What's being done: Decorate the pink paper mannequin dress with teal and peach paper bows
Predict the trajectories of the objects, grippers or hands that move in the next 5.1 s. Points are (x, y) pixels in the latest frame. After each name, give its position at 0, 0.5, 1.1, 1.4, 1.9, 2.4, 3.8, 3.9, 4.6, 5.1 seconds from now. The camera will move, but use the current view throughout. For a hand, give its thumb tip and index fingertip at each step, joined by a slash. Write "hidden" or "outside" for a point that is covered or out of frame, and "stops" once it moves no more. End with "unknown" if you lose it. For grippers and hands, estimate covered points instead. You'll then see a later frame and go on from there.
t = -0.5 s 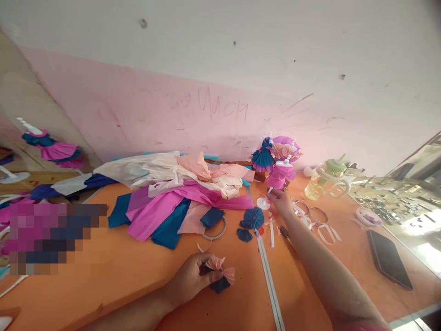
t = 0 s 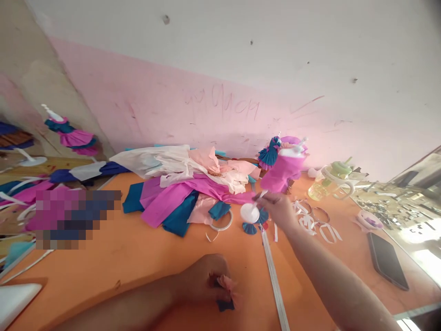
teal and peach paper bow: (230, 278) (227, 303) (237, 270) (226, 255) (244, 262) (243, 269) (245, 291) stops
mini mannequin in pink paper dress: (281, 173) (246, 207) (243, 199) stops
white tape roll: (220, 220) (220, 220) (220, 220) (220, 220) (220, 220) (220, 220) (192, 229) (216, 251) (228, 256) (230, 264)
right hand: (258, 201)/(255, 201) (237, 225)/(234, 227) (247, 224)/(246, 216) (248, 246)/(247, 238) (244, 262)/(239, 261) (250, 265)/(242, 266) (248, 263)/(242, 259) (249, 268)/(240, 262) (237, 276)/(238, 278) (243, 282)/(238, 267)

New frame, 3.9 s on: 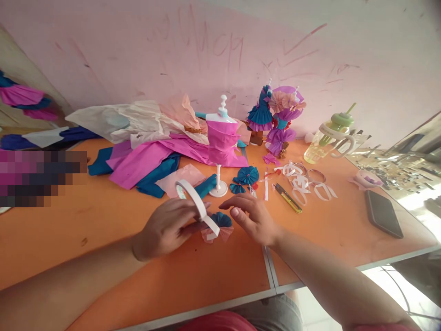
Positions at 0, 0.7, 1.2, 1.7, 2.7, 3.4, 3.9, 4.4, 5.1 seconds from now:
white tape roll: (191, 200) (205, 202) (206, 210) (194, 207) (203, 200) (205, 200) (205, 200) (208, 200) (210, 200)
yellow thread snips: (288, 198) (288, 198) (288, 198) (288, 198) (285, 193) (267, 198) (244, 205) (227, 212) (223, 218)
left hand: (202, 223)/(208, 214) (206, 218)/(215, 195) (213, 231)/(218, 229) (212, 226)/(208, 222) (204, 217)/(204, 213) (203, 217)/(206, 213) (204, 215)/(205, 210) (206, 218)/(208, 211) (206, 219)/(210, 214)
right hand: (228, 212)/(221, 210) (217, 224)/(218, 226) (221, 226)/(215, 211) (225, 218)/(222, 219) (291, 200)/(296, 201) unknown

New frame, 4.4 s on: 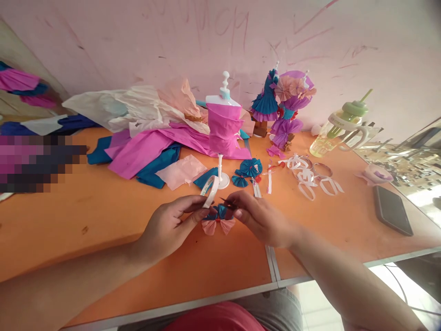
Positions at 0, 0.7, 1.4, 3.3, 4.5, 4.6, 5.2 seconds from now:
white tape roll: (209, 191) (211, 191) (211, 194) (174, 183) stops
yellow thread snips: (229, 204) (225, 210) (220, 215) hidden (271, 200) stops
left hand: (207, 210)/(209, 203) (208, 210)/(212, 206) (210, 215)/(213, 211) (215, 220)/(218, 222) (213, 228)/(227, 217) (214, 226)/(226, 220) (202, 206)/(211, 208)
right hand: (235, 211)/(228, 202) (227, 214)/(228, 219) (224, 216)/(224, 227) unknown

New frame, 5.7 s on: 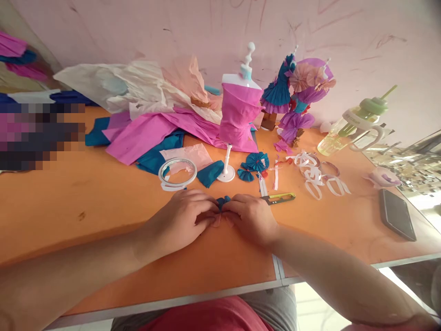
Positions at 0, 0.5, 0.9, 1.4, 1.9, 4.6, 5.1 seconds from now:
teal and peach paper bow: (220, 210) (221, 209) (223, 210) (223, 212) (224, 202) (263, 109) (267, 110)
mini mannequin in pink paper dress: (239, 113) (239, 113) (239, 113) (239, 113) (239, 113) (232, 124) (236, 128)
left hand: (214, 215)/(220, 214) (216, 216)/(221, 216) (216, 216)/(222, 216) (214, 213)/(219, 214) (210, 195)/(217, 190) (267, 111)/(257, 74) (272, 113)/(272, 72)
right hand: (226, 212)/(225, 213) (228, 214)/(225, 208) (233, 215)/(225, 212) (245, 217)/(224, 204) (238, 204)/(232, 202) (271, 107)/(276, 104) (271, 105)/(276, 92)

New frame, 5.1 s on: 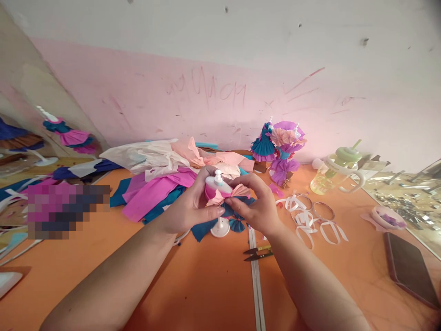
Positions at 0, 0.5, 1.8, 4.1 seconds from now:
teal pleated paper rosette: hidden hidden (264, 206) (232, 289)
right hand: (226, 198)/(231, 185) (234, 195)/(234, 179) (273, 199)/(272, 197) (243, 282)/(239, 268)

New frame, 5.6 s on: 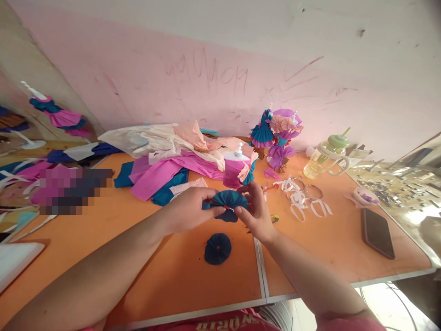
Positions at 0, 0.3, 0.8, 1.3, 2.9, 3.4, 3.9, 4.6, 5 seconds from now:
white tape roll: (182, 204) (182, 204) (182, 204) (182, 204) (182, 204) (182, 204) (184, 205) (201, 208) (201, 212)
teal pleated paper bow: (228, 204) (224, 204) (241, 187) (237, 182) (236, 182) (212, 226) (215, 228) (212, 228) (209, 232)
left hand: (227, 208)/(226, 205) (223, 206)/(221, 206) (216, 176)/(222, 160) unknown
right hand: (232, 209)/(238, 192) (228, 211)/(231, 205) (247, 188)/(248, 190) (240, 185)/(243, 186) (242, 188)/(248, 184) (226, 232)/(224, 226) (230, 226)/(225, 221) (208, 230)/(209, 217) (211, 225)/(209, 221)

